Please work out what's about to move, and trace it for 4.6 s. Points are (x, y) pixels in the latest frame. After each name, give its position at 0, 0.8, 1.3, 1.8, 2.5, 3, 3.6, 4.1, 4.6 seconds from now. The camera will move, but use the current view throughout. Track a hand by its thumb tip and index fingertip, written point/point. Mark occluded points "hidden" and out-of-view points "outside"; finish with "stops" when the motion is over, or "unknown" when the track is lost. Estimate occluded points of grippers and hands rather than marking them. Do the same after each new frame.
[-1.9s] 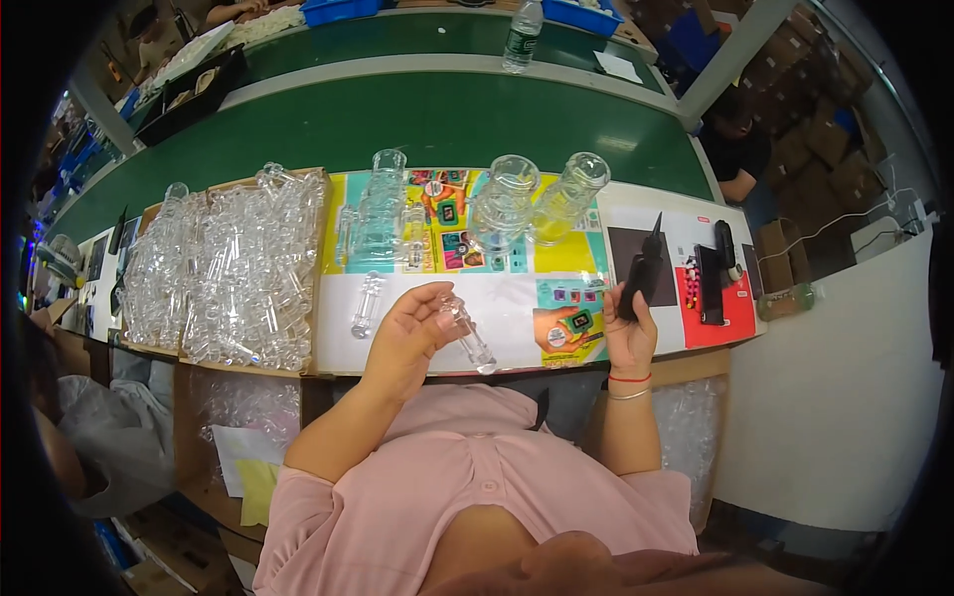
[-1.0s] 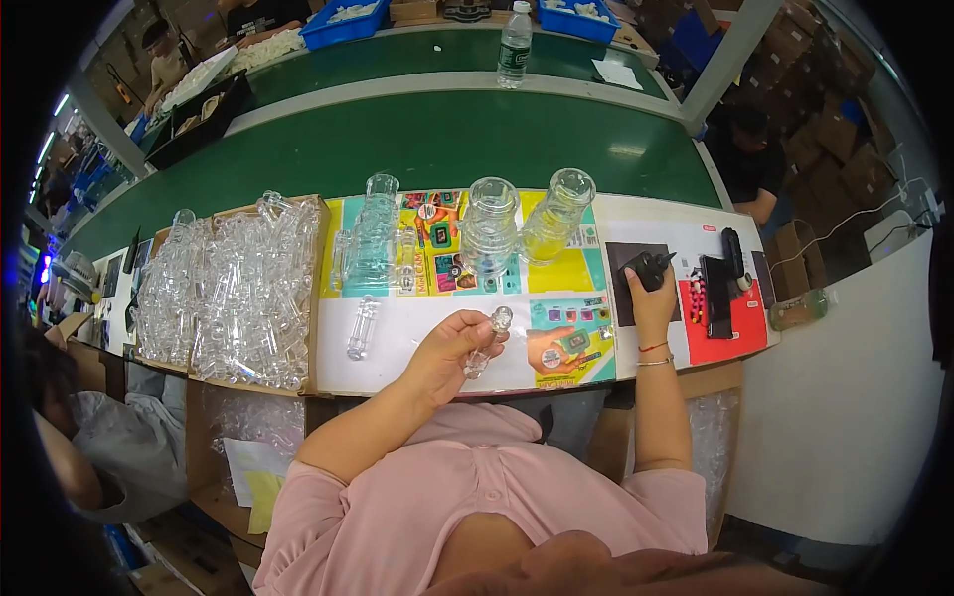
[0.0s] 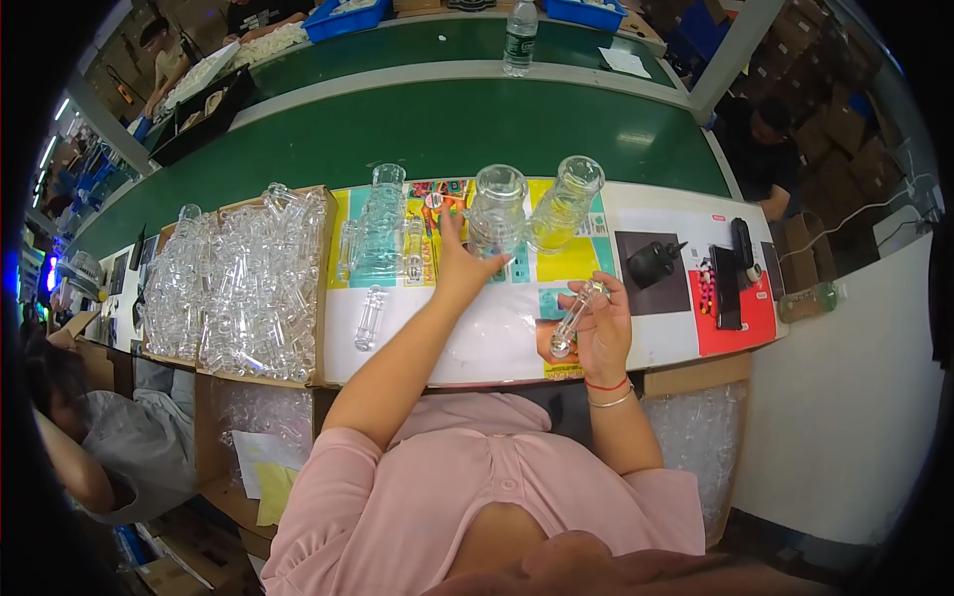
small clear plastic arm piece: (577, 316) (520, 363) (487, 374) (457, 384) (339, 432) (306, 423) (336, 407) hidden hidden
small clear plastic arm piece: (370, 319) (370, 319) (370, 319) (370, 319) (370, 319) (379, 319) (436, 377) (473, 447) hidden
clear plastic figure body: (496, 215) (468, 324) (488, 485) (399, 350) (324, 373) (290, 368) (360, 368) (428, 487) (457, 403)
left hand: (500, 252)/(450, 208) (483, 398)/(454, 309) (475, 483)/(490, 419) (415, 399)/(409, 322) (327, 413)/(333, 342) (310, 406)/(294, 340) (375, 426)/(360, 333) (426, 488)/(446, 437) (456, 459)/(468, 392)
right hand: (604, 294)/(596, 273) (532, 365)/(540, 328) (564, 451)/(496, 422) (461, 277)/(427, 276) (392, 395)/(376, 359) (407, 316)/(392, 305) (442, 386)/(425, 357) (468, 456)/(413, 406) (488, 371)/(455, 349)

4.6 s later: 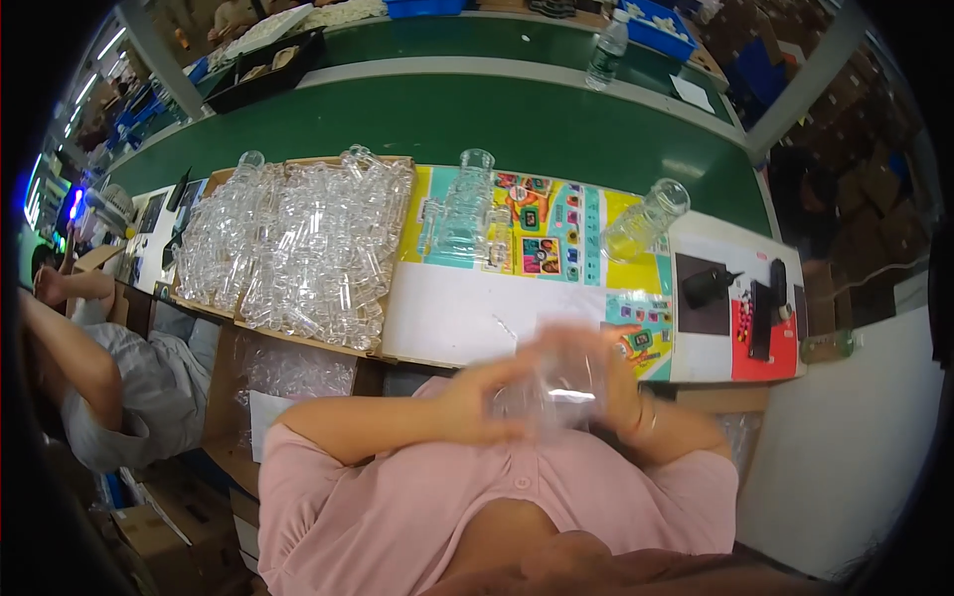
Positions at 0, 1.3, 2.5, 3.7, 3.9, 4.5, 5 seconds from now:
black glue bottle: (707, 285) (707, 285) (713, 283) (663, 344) (734, 335) (695, 335) (653, 372)
clear plastic figure body: (549, 387) (566, 224) stops
small clear plastic arm piece: hidden hidden (294, 322) (476, 341) (515, 334) (573, 327) (564, 330)
left hand: (528, 444)/(553, 379) (546, 220)/(543, 189) (307, 315)/(284, 307) (481, 346)/(483, 322) (502, 339)/(496, 315) (548, 354)/(541, 323) (536, 366)/(528, 333)
right hand: (580, 360)/(541, 337) (588, 517)/(505, 555) (699, 280)/(712, 274) (661, 367)/(687, 329) (745, 349)/(739, 316) (725, 337)/(706, 299) (664, 388)/(685, 332)

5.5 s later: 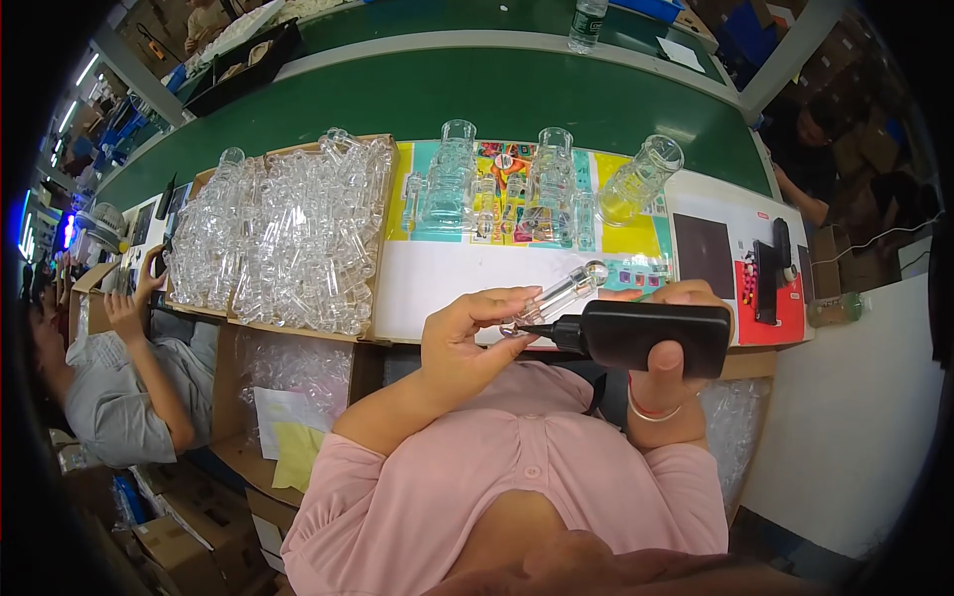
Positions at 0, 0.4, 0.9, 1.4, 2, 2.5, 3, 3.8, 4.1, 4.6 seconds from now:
black glue bottle: (645, 337) (652, 332) (647, 346) (624, 390) (622, 399) (642, 263) (639, 271) (644, 274) stops
small clear plastic arm piece: (556, 298) (551, 305) (545, 306) (529, 319) (525, 343) (492, 285) (461, 260) (469, 273) stops
left hand: (528, 338)/(515, 306) (524, 342)/(520, 310) (523, 339)/(523, 306) (518, 339)/(524, 298) (518, 353)/(508, 301) (501, 299)/(497, 263) (467, 291)/(457, 270) (298, 252)/(276, 241) (244, 224)/(225, 222) (201, 254)/(194, 261)
right hand: (659, 356)/(675, 299) (667, 354)/(675, 296) (646, 366)/(676, 309) (604, 432)/(654, 385) (598, 429)/(650, 393) (680, 247)/(650, 243) (666, 255)/(649, 250) stops

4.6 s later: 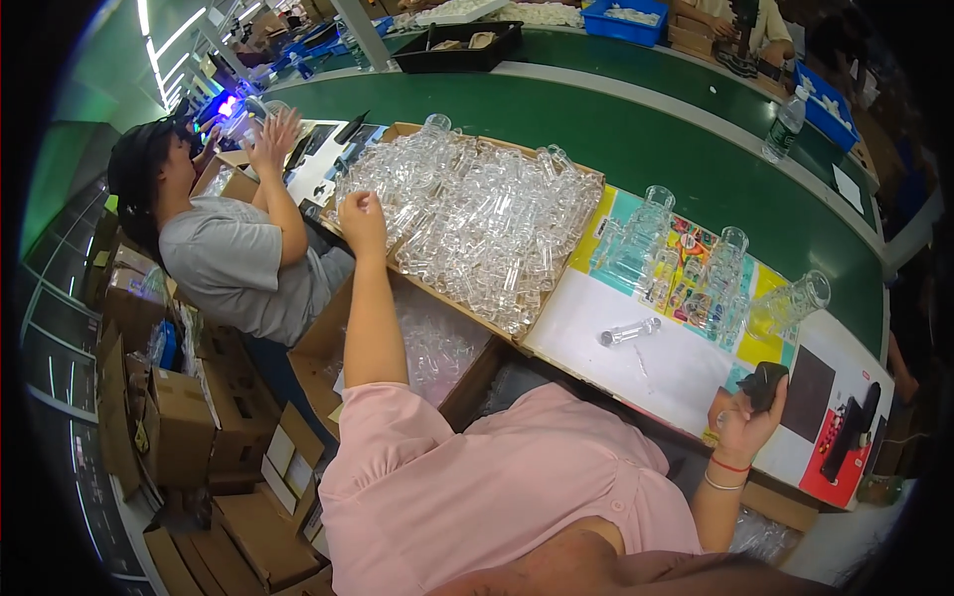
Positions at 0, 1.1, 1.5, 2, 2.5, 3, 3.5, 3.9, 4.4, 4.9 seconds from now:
black glue bottle: (762, 386) (761, 392) (767, 409) (758, 403) (753, 438) (752, 434) (745, 451) (712, 481) (702, 487) (703, 482)
small clear plastic arm piece: hidden (524, 294) (667, 394) (665, 383) (690, 386) (690, 388) (682, 386) (672, 391) (662, 397) (666, 389)
left hand: (381, 192)/(369, 194) (531, 287)/(532, 256) (670, 396)/(681, 374) (645, 395)/(658, 373) (656, 406)/(672, 372) (654, 408)/(670, 379) (651, 406)/(675, 377) (650, 405)/(673, 373) (650, 419)/(661, 379) (652, 406)/(662, 377)
right hand: (786, 379)/(775, 372) (786, 385)/(776, 377) (793, 401)/(780, 400) (787, 398)/(774, 386) (769, 455)/(776, 420) (768, 441)/(768, 415) (742, 462)/(775, 430) (679, 493)/(733, 484) (672, 511)/(719, 503) (674, 503)/(722, 496)

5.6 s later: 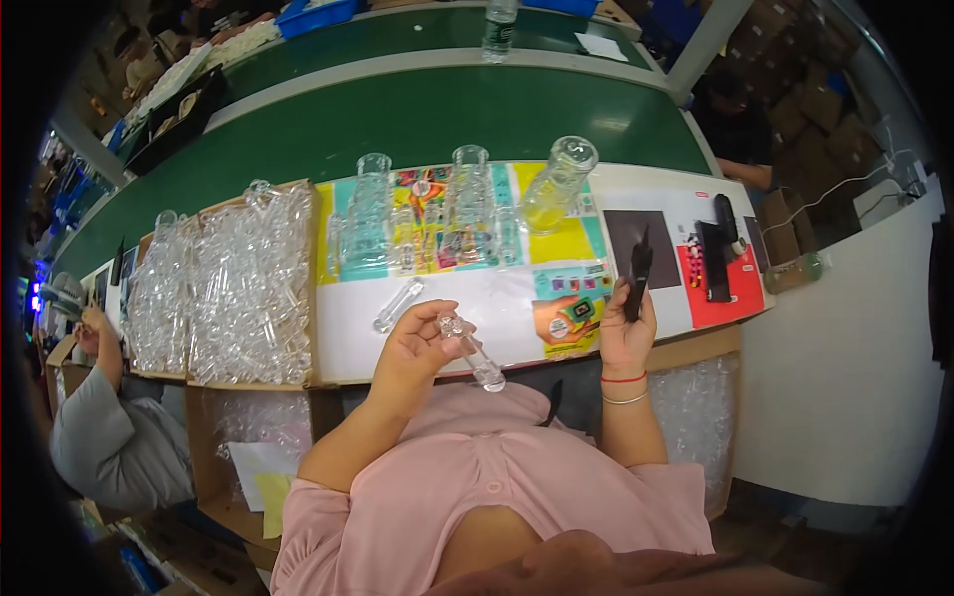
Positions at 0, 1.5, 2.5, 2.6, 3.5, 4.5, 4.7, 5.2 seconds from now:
black glue bottle: (638, 276) (650, 243) stops
clear plastic figure body: (558, 183) (558, 183) (521, 288) (513, 292) (453, 285) (450, 286) (438, 288) (471, 294)
small clear plastic arm piece: (473, 352) (603, 297) (588, 330) (581, 331) (570, 334) (529, 327) (532, 341) (527, 343)
left hand: (455, 343)/(451, 306) (573, 271)/(550, 235) (514, 356)/(491, 259) (507, 364)/(486, 264) (438, 332)/(426, 253) (448, 381)/(461, 270) (463, 392)/(419, 278) (492, 390)/(416, 294)
right hand: (649, 290)/(635, 274) (615, 299)/(623, 267) (612, 330)/(597, 277) (597, 338)/(591, 281) (583, 339)/(585, 283) (552, 318)/(536, 267) (546, 350)/(545, 287) (523, 357)/(541, 307)

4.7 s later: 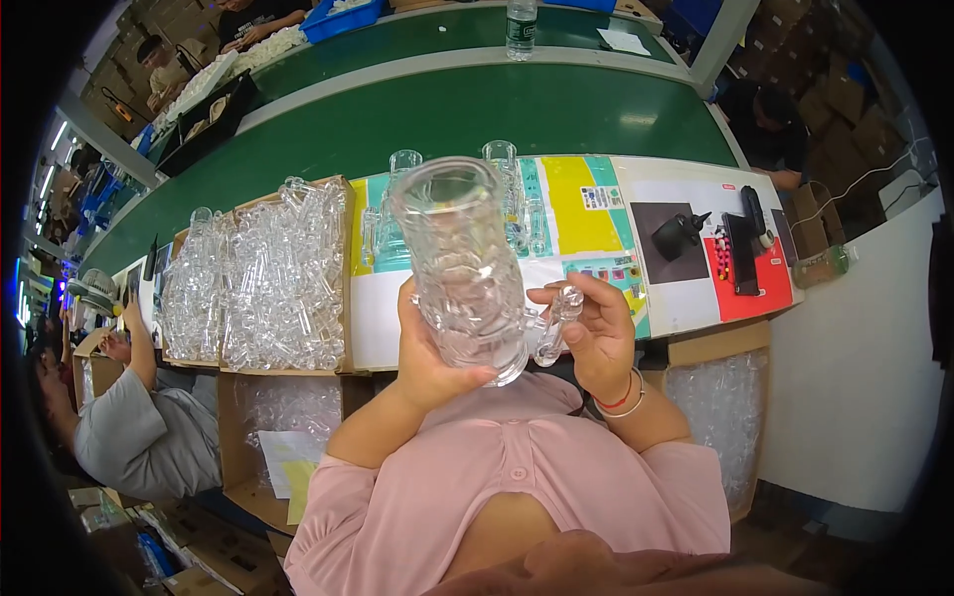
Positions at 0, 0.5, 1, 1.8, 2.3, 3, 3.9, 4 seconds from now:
clear plastic figure body: (465, 273) (497, 280) (537, 358) (430, 318) (467, 427) (401, 372) (419, 346) (420, 347)
small clear plastic arm piece: (430, 294) (430, 294) (430, 294) (430, 294) (430, 294) (430, 294) (488, 349) (489, 350)
small clear plastic arm piece: (556, 325) (552, 329) (529, 336) (498, 345) (444, 344) (379, 402) (380, 387) (381, 388)
left hand: (488, 373)/(449, 266) (517, 375)/(445, 281) (511, 415)/(506, 314) (458, 389)/(431, 309) (436, 411)/(420, 368) (376, 404)/(396, 351) (421, 401)/(402, 326) (424, 401)/(403, 326)
right hand: (569, 334)/(569, 273) (548, 343)/(565, 293) (618, 294)/(541, 260) (522, 290)/(484, 263) (483, 374)/(471, 350) (443, 397)/(431, 348) (489, 360)/(479, 322) (490, 363)/(480, 324)

